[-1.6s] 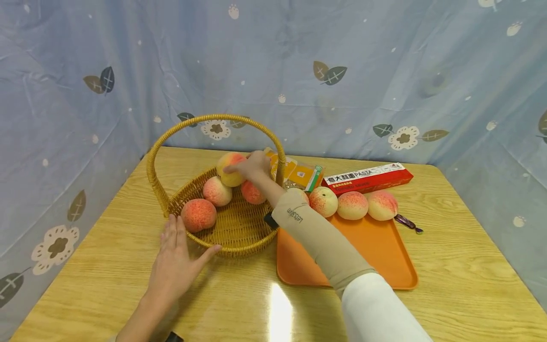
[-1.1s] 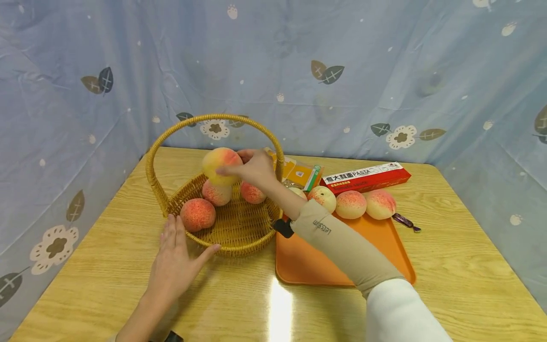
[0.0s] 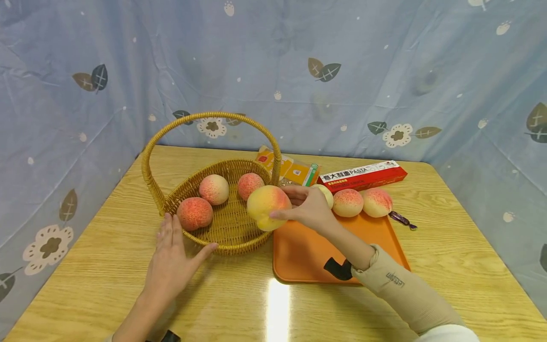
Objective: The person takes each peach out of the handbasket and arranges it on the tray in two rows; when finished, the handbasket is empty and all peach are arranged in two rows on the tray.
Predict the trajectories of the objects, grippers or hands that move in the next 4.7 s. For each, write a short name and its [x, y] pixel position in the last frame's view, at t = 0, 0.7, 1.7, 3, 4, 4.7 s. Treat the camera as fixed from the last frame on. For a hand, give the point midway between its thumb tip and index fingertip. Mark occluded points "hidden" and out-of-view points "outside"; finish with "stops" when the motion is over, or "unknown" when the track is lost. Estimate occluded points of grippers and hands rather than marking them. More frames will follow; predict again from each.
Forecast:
yellow peach with a red blush: [268, 207] [289, 214] [296, 232] [291, 231] [288, 241] [288, 241]
right hand: [276, 201] [297, 209] [298, 231] [297, 230] [293, 214] [223, 198]

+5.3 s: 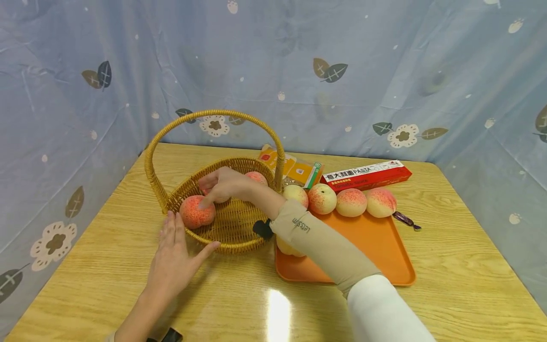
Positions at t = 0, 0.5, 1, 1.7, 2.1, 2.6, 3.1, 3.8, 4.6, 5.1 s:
red-speckled peach with a stem: [197, 212] [196, 212] [197, 214] [205, 217] [203, 216] [214, 202] [241, 209] [285, 214] [315, 217] [331, 221]
right hand: [197, 196] [197, 203] [191, 212] [202, 215] [203, 215] [215, 204] [245, 207] [290, 213] [321, 218] [337, 221]

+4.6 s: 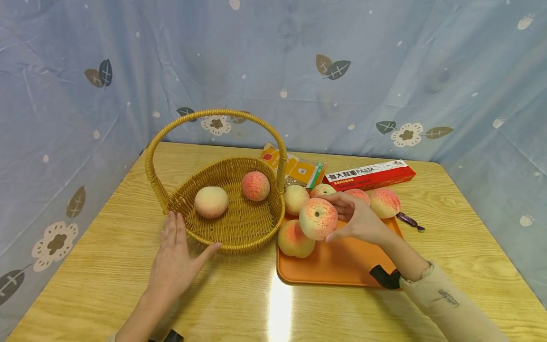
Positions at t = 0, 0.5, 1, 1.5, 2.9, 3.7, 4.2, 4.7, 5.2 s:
red-speckled peach with a stem: [318, 219] [334, 223] [336, 234] [333, 238] [331, 235] [333, 239] [334, 240] [328, 247] [328, 247]
right hand: [324, 220] [340, 222] [340, 233] [336, 239] [330, 235] [333, 240] [333, 236] [321, 214] [268, 198]

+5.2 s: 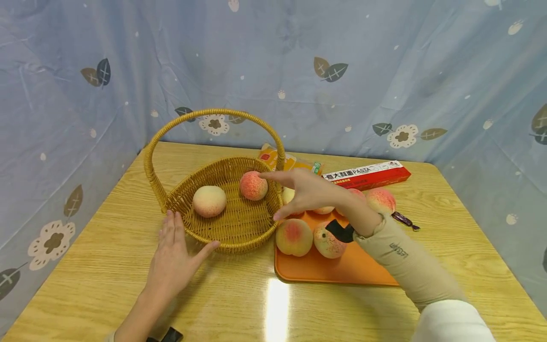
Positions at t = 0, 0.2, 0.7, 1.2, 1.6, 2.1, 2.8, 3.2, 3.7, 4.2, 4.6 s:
pale cream and pink peach: [209, 200] [209, 200] [209, 200] [204, 203] [219, 197] [225, 196] [212, 191] [236, 195] [286, 203] [325, 214] [355, 220]
right hand: [266, 197] [241, 185] [209, 186] [198, 204] [211, 196] [220, 198] [209, 190] [238, 190] [290, 198] [332, 209] [364, 215]

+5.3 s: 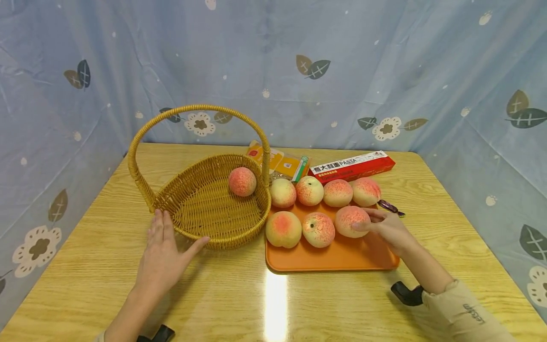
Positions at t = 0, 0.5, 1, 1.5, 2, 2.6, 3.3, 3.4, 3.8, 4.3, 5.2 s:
rosy pink peach: [242, 181] [242, 181] [242, 181] [242, 181] [242, 181] [242, 181] [238, 182] [238, 182] [241, 183] [239, 184] [227, 183]
right hand: [358, 217] [355, 223] [353, 221] [353, 228] [351, 226] [313, 194] [234, 184] [232, 180] [233, 172] [240, 183] [229, 185]

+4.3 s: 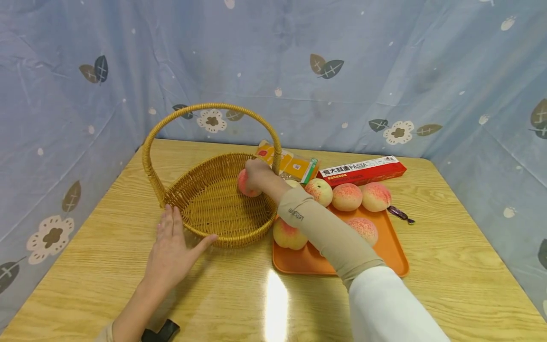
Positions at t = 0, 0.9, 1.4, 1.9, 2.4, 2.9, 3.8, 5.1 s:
rosy pink peach: [249, 183] [237, 182] [233, 181] [252, 185] [290, 197] [323, 202] [382, 204] [391, 232]
right hand: [248, 183] [238, 184] [236, 180] [258, 182] [297, 195] [332, 200] [392, 203] [397, 231]

